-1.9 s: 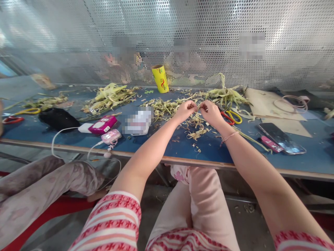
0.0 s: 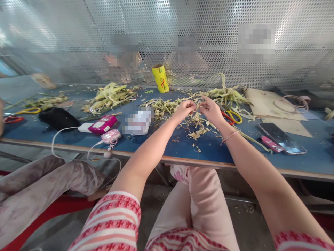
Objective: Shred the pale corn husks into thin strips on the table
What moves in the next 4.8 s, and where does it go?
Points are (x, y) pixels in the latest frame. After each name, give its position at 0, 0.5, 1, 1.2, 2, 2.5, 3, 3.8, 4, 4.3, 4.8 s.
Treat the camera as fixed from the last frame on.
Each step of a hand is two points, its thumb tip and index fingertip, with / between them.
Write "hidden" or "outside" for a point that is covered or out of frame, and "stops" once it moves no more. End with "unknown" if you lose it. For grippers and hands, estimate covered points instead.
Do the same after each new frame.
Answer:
right hand: (200, 109)/(199, 95) (200, 108)/(199, 100) (201, 107)/(200, 106) (201, 107)/(201, 106) (199, 108)/(199, 108) (199, 108)/(199, 109) (198, 107)/(199, 107) (198, 108)/(199, 108) (198, 107)/(199, 107) (199, 105)/(201, 105) (199, 106)/(201, 105)

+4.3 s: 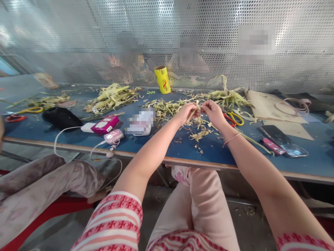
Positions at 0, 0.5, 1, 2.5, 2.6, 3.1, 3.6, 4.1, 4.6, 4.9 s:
scissors with red and yellow handles: (230, 118) (230, 118) (230, 118) (209, 103) (206, 104) (204, 105) stops
small pale corn husk piece: (199, 108) (200, 107) (201, 107) (184, 99) (184, 98) (186, 99) stops
left hand: (197, 108)/(196, 107) (198, 110)/(197, 107) (201, 110)/(199, 113) (183, 99)/(186, 101) (182, 99)/(185, 98) (187, 99)/(184, 98) (188, 100)/(186, 98) stops
right hand: (201, 107)/(203, 107) (201, 107)/(203, 107) (204, 106)/(204, 104) (206, 109)/(213, 102) (204, 111)/(211, 102) (203, 113)/(209, 103) stops

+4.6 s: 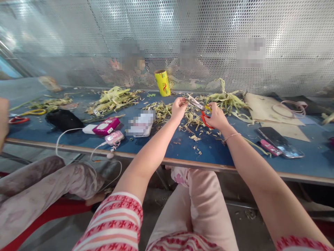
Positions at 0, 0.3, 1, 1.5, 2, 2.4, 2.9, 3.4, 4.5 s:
right hand: (202, 116)/(207, 107) (202, 116)/(206, 107) (201, 116)/(205, 113) (201, 116)/(205, 113) (199, 116)/(206, 115) (198, 118)/(205, 112) (200, 117)/(201, 113) stops

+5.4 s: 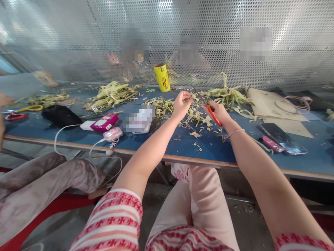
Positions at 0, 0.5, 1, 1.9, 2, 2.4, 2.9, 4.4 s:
scissors with red and yellow handles: (207, 106) (212, 105) (213, 114) (214, 114) (214, 113) (214, 116) (210, 106) (205, 104)
left hand: (194, 98)/(191, 97) (188, 96)/(191, 92) (188, 98)/(191, 94) (191, 100)/(194, 98) (192, 99)/(194, 98) (192, 101)/(192, 99) (190, 100)/(191, 97) (187, 98)/(189, 94)
right hand: (201, 108)/(206, 111) (209, 108)/(214, 106) (211, 116)/(215, 111) (213, 116)/(222, 109) (213, 119)/(221, 110) (211, 121)/(221, 111) (207, 110)/(212, 103) (205, 112)/(206, 98)

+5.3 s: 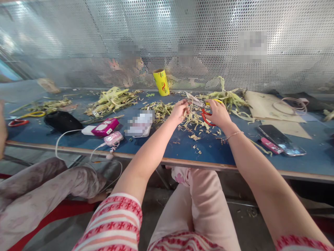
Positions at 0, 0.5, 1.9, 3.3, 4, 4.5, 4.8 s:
small pale corn husk piece: (188, 105) (189, 104) (187, 103) (190, 107) (191, 108) stops
left hand: (189, 103)/(189, 102) (190, 104)/(188, 102) (188, 103)/(184, 100) (191, 104)/(187, 102) (194, 105)/(191, 106) stops
right hand: (205, 113)/(204, 101) (203, 113)/(204, 102) (205, 109)/(208, 100) (196, 113)/(200, 108) stops

